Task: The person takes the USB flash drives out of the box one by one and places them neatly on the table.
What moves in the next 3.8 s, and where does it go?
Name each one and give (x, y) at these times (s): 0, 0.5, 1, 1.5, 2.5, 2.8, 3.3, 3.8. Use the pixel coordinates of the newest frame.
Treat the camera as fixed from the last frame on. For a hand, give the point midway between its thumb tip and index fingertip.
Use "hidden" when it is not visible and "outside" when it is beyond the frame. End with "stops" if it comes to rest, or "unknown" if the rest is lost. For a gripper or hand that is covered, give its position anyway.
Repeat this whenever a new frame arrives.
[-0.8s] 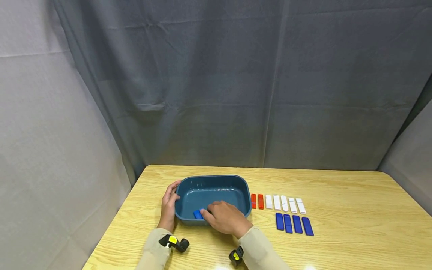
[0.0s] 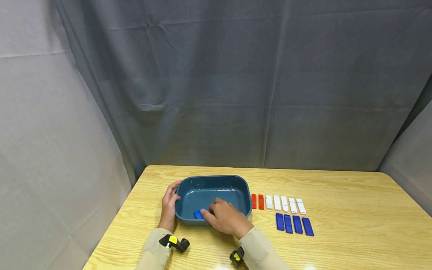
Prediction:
green USB flash drive: hidden (215, 210) (213, 204) (213, 204) (212, 204) (212, 203) (222, 201) (241, 203)
right hand: (212, 212) (213, 208) (215, 205) (216, 204) (215, 203) (216, 202) (226, 201) (243, 202)

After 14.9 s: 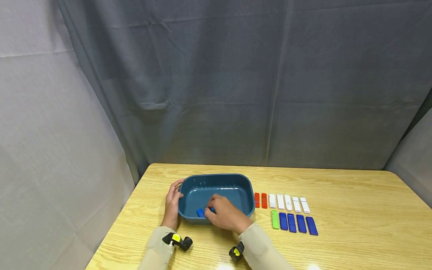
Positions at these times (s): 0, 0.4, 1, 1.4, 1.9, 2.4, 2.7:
light blue USB flash drive: (213, 209) (211, 205) (211, 202) (211, 202) (211, 203) (212, 202) (216, 200)
right hand: (212, 210) (211, 207) (213, 204) (213, 204) (213, 204) (214, 202) (217, 201)

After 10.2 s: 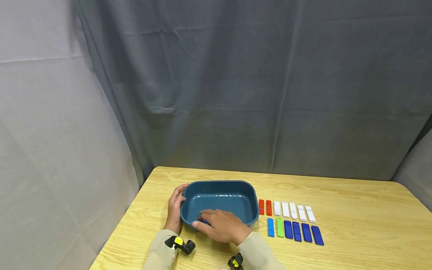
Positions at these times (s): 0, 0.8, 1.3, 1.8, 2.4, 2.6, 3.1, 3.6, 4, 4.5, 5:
right hand: (203, 219) (202, 221) (202, 223) (205, 224) (207, 224) (207, 224) (209, 220) (212, 216) (207, 216) stops

